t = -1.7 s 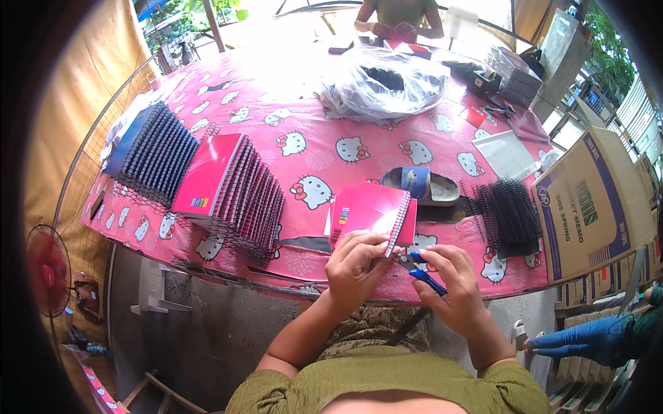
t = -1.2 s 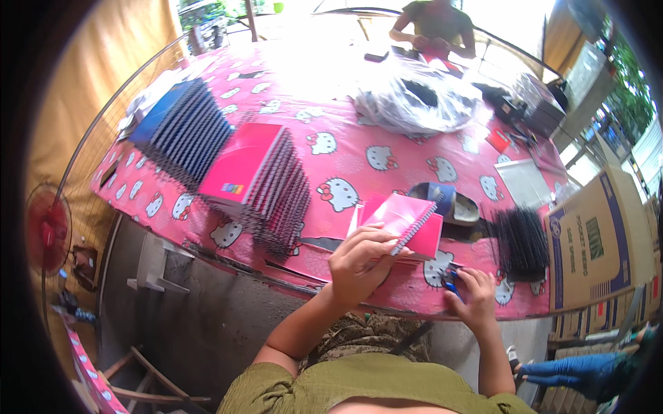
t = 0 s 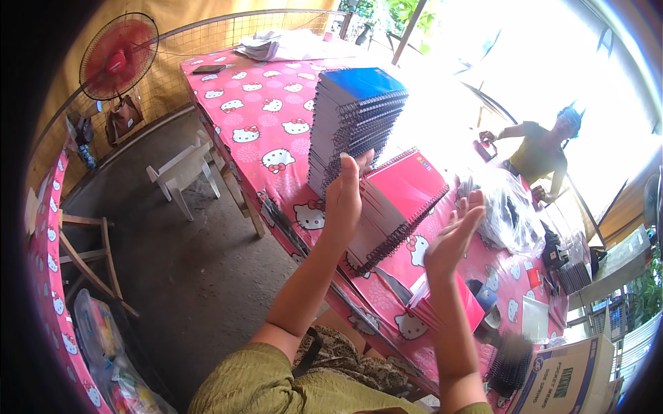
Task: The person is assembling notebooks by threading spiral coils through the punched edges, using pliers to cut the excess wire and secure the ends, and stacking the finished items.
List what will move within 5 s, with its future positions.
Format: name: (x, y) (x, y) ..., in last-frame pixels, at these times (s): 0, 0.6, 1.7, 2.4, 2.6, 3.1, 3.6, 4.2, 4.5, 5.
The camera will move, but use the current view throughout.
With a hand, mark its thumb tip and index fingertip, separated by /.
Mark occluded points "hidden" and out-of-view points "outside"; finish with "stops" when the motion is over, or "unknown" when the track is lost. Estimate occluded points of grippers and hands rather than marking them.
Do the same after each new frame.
left hand: (346, 154)/(373, 154) (372, 259)/(408, 219) (487, 312)/(484, 308) (486, 312)/(485, 306) (487, 317)/(485, 307) (489, 321)/(485, 313) (488, 321)/(487, 310) (485, 319)/(489, 303) (484, 321)/(486, 308) (474, 314)/(486, 297)
right hand: (479, 206)/(476, 188) (492, 306)/(500, 302) (498, 336)/(504, 336) (508, 326)/(513, 321) (493, 324)/(500, 318) (496, 322)/(492, 324) (487, 319)/(496, 320) (487, 318)/(494, 317) (492, 320)/(494, 321) (476, 324)/(489, 316)

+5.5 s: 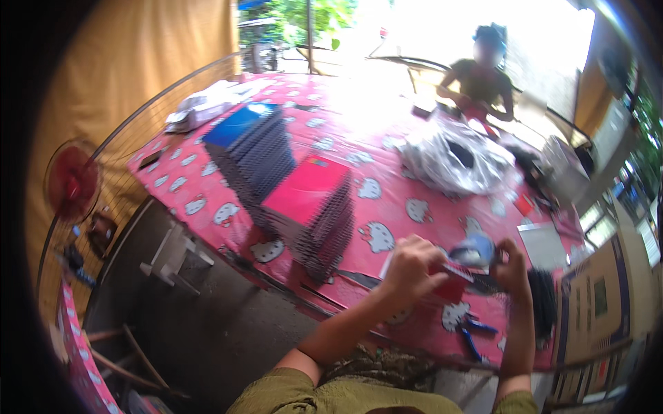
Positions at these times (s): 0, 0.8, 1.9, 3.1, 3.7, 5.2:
blue-handled pliers: (469, 329) (469, 329) (466, 324) (438, 320) (467, 320) (464, 336)
pink spiral notebook: (445, 282) (435, 274) (439, 274) (431, 267) (313, 185) (313, 185)
blue slide sandal: (473, 254) (459, 231) (476, 261) stops
pink spiral notebook: hidden hidden (461, 281) (461, 281) (461, 281) (445, 275)
black spiral coil: (452, 271) (443, 257) (449, 283) (442, 266) (299, 167) (299, 167)
left hand: (443, 277)/(441, 261) (408, 256)/(409, 243) (436, 302)/(432, 289) (420, 284)/(415, 283) (271, 182)/(264, 182) (449, 263)/(448, 256)
right hand: (490, 259)/(497, 249) (475, 245)/(479, 231) (456, 333)/(470, 316) (434, 332)/(433, 313) (456, 320)/(477, 301) (520, 266)/(523, 258)

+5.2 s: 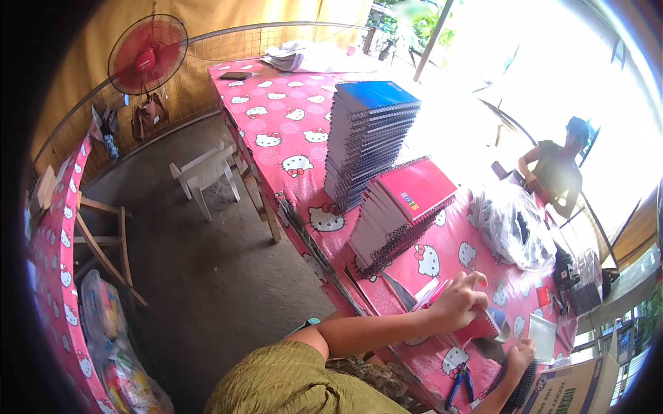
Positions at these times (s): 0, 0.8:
right hand: (517, 347)/(522, 342) (502, 336)/(502, 334)

